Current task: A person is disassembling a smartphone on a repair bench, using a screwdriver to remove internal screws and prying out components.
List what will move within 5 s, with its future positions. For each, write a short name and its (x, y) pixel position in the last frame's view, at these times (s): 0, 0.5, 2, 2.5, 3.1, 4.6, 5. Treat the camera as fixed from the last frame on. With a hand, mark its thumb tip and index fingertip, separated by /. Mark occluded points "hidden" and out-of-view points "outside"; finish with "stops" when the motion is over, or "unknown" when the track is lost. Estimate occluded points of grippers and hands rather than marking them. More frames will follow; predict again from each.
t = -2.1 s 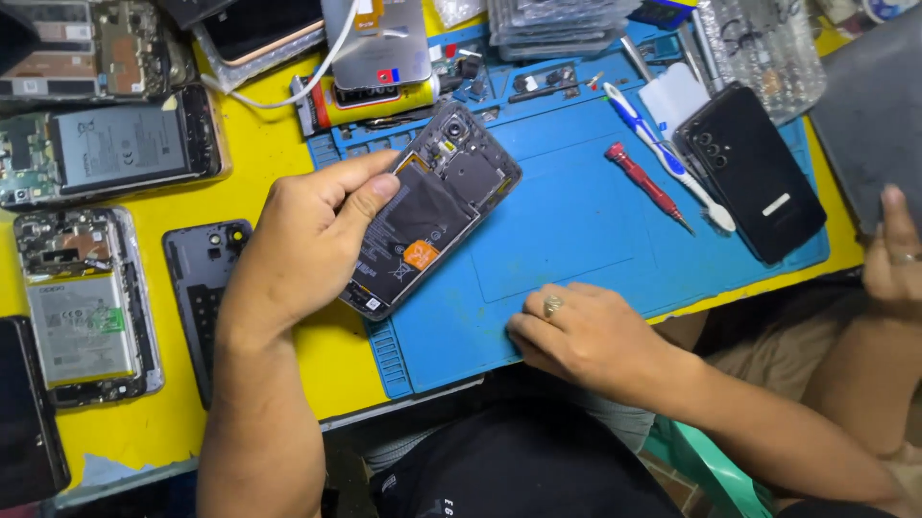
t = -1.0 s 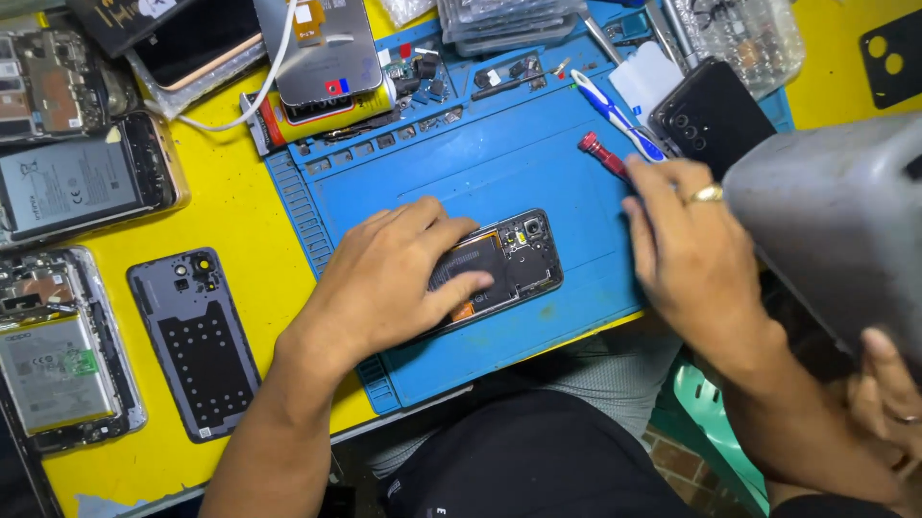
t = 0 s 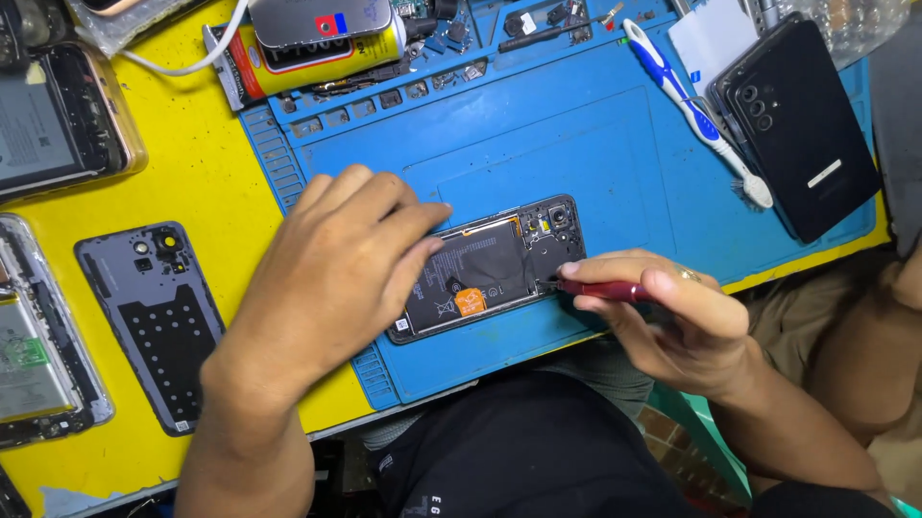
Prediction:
opened smartphone with orange battery sticker: (483, 269) (479, 268) (473, 296) (488, 279) (490, 265) (491, 273) (485, 277)
red screwdriver: (608, 291) (585, 332) (582, 298) (593, 309) (613, 309) (599, 317) (621, 314)
gray-purple phone back cover: (153, 327) (153, 327) (220, 273) stops
left hand: (439, 247)/(444, 216) (407, 240)/(412, 239) (271, 300)/(174, 281) (511, 301)/(502, 304) (539, 291)/(535, 281) (562, 289)/(533, 311) (571, 279)/(547, 301)
right hand: (590, 303)/(659, 271) (569, 347)/(567, 344) (608, 320)/(613, 281) (618, 345)/(626, 317) (611, 330)/(614, 323) (609, 336)/(634, 333) (622, 317)/(658, 310)

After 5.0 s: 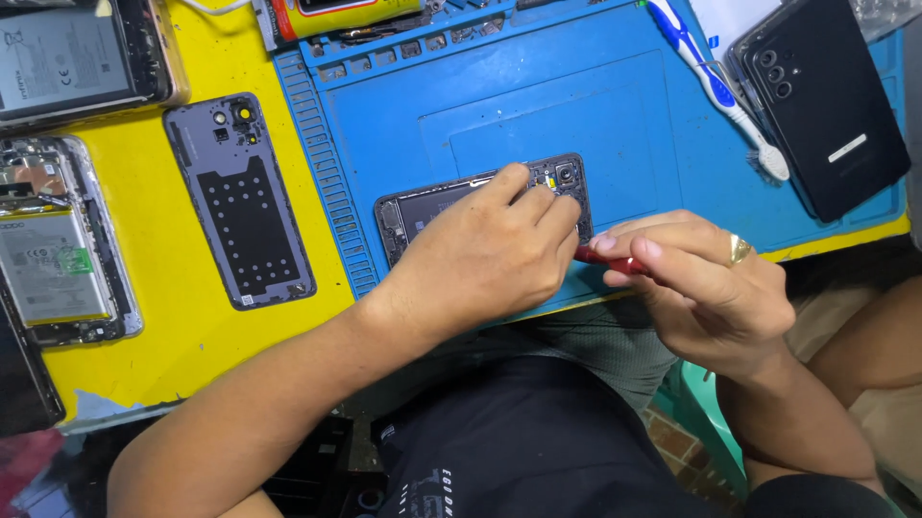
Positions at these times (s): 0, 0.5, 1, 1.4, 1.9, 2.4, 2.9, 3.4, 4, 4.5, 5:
red screwdriver: (611, 260) (607, 261) (605, 268) (610, 265) (599, 271) (607, 263) (617, 259) (615, 260) (639, 253) (674, 238) (624, 229)
left hand: (564, 224)/(542, 250) (536, 228)/(532, 239) (548, 215)/(546, 235) (554, 232)/(540, 248) (508, 215)/(511, 229) (230, 214)/(229, 203) (534, 248)/(522, 262) (530, 233)/(529, 224) (537, 238)/(519, 265) (552, 242)/(537, 271) (549, 211)/(524, 227)
right hand: (610, 261)/(638, 241) (616, 267)/(642, 244) (614, 267)/(635, 247) (608, 274)/(631, 245) (593, 294)/(620, 269) (606, 284)/(604, 264) (614, 291)/(627, 260) (611, 281)/(627, 248) (665, 249)/(691, 230) (679, 243)/(734, 203) (616, 248)/(656, 229)

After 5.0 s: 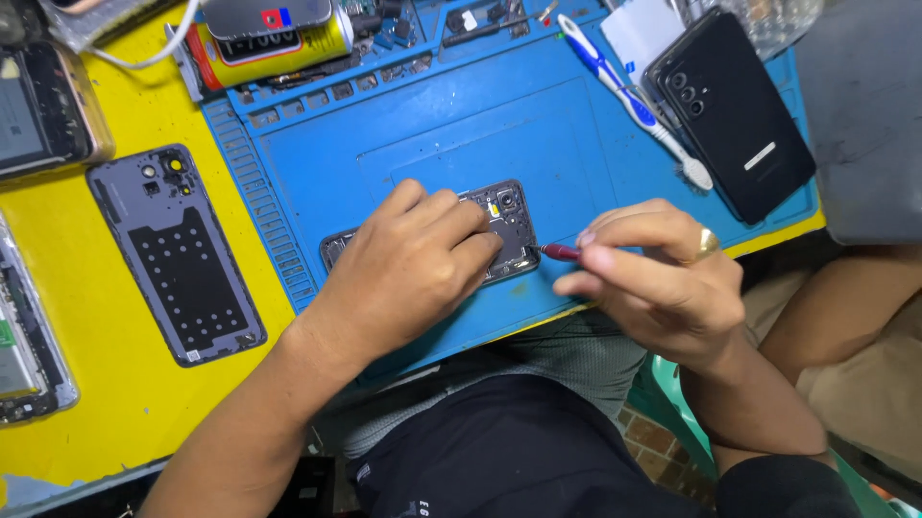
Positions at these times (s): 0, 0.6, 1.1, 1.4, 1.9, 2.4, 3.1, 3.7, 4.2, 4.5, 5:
opened smartphone with orange battery sticker: (431, 245) (432, 247) (481, 203) (490, 208) (453, 254) (435, 250) (433, 246) (433, 247) (421, 252) stops
red screwdriver: (565, 255) hidden hidden hidden (590, 240) (574, 233) (536, 210) (515, 214) (525, 206) (530, 195) (520, 155)
left hand: (496, 240)/(473, 258) (517, 258)/(499, 258) (502, 252)/(498, 240) (502, 242)/(504, 230) (478, 216)/(467, 217) (448, 192)/(441, 185) (445, 203)/(430, 196) (445, 206)/(433, 195) (494, 478)/(525, 465) outside/(615, 515) (412, 196)/(405, 197)
right hand: (561, 272)/(592, 255) (575, 285)/(575, 253) (589, 291)/(601, 234) (596, 282)/(601, 233) (584, 267)/(583, 220) (572, 260)/(599, 194) (550, 213)/(566, 153) (542, 216)/(533, 170) (519, 210)/(540, 163) (527, 188)/(558, 129) (516, 152)/(542, 69)

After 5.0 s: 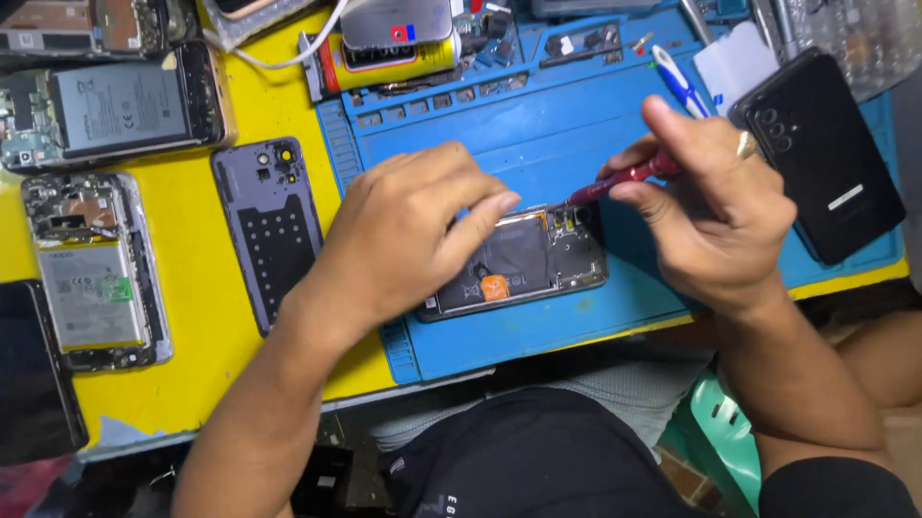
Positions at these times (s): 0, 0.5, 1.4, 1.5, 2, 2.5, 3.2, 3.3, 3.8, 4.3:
red screwdriver: (619, 180) (591, 195) (591, 187) (575, 193) (570, 193) (580, 197) (628, 196) (665, 188) (690, 181) (645, 185)
left hand: (514, 209)/(501, 209) (530, 213)/(560, 207) (505, 168)/(512, 163) (478, 149)/(482, 143) (424, 123)/(421, 115) (471, 154)/(464, 153) (552, 206)/(539, 230) (558, 210)/(545, 234) (540, 204)/(539, 211) (391, 205)/(382, 210)
right hand: (613, 177)/(657, 102) (616, 188)/(598, 157) (605, 200)/(604, 168) (587, 223)/(600, 163) (583, 214)/(590, 155) (586, 227)/(605, 168) (639, 203)/(665, 184) (677, 190)/(723, 158) (665, 196)/(741, 122) (628, 198)/(682, 130)

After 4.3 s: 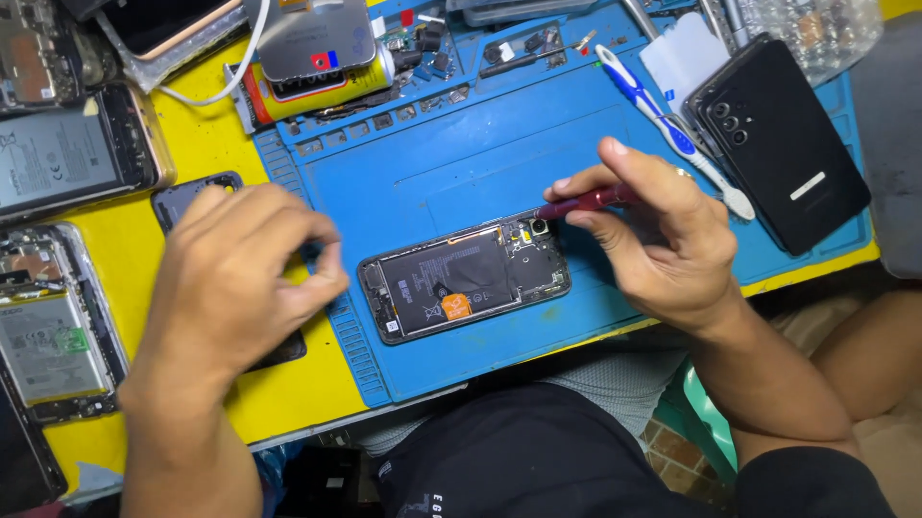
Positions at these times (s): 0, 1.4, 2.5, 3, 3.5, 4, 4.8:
red screwdriver: (583, 203) hidden (264, 195) (240, 178) (272, 200) (260, 213) (266, 202)
black Vivo phone with cracked screen: hidden hidden (461, 245) (367, 103) (402, 110) stops
left hand: (333, 237)/(321, 246) (524, 252)/(542, 226) (388, 217)/(375, 116) (312, 123)/(337, 200) (347, 150)/(371, 185) (349, 148)/(358, 207) (354, 145)/(363, 208)
right hand: (572, 215)/(612, 148) (520, 289)/(513, 255) (517, 233)/(513, 247) (449, 109)/(454, 28) (463, 116)/(474, 40) (469, 113)/(472, 45) (463, 116)/(461, 48)

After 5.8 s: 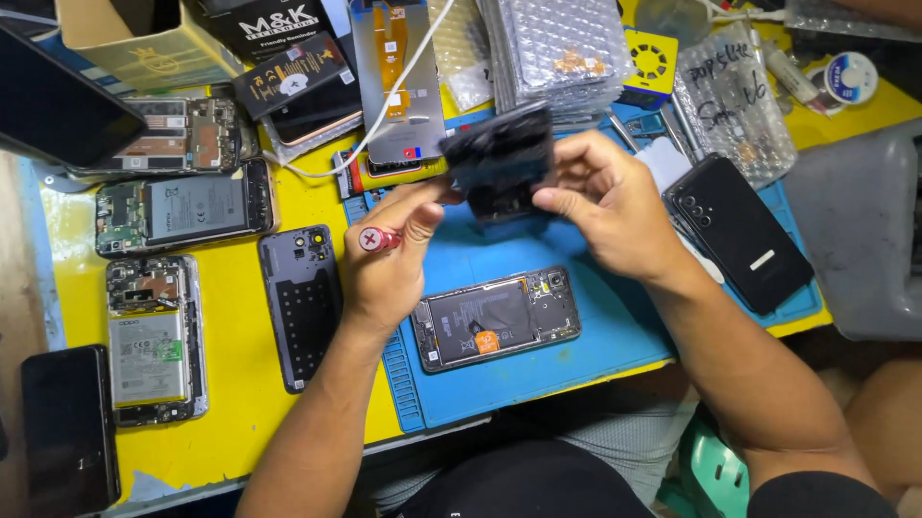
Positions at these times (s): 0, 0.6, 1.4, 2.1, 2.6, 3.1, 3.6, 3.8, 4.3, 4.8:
red screwdriver: (382, 240) (410, 236) (704, 151) (625, 232) (587, 252) (581, 256) (565, 263) (556, 264) (559, 264) (603, 251)
black Vivo phone with cracked screen: (503, 163) (564, 122) (548, 135) stops
left hand: (435, 197)/(455, 194) (458, 230)/(457, 214) (509, 243)/(506, 184) (506, 284)/(509, 268) stops
right hand: (536, 194)/(539, 157) (581, 159)/(595, 119) (686, 146)/(683, 138) (609, 238)/(632, 202) (591, 263)/(607, 217) (579, 270)/(592, 225) (570, 277)/(570, 258) (564, 307)/(563, 260) (563, 295)/(567, 258) (602, 258)/(625, 204)

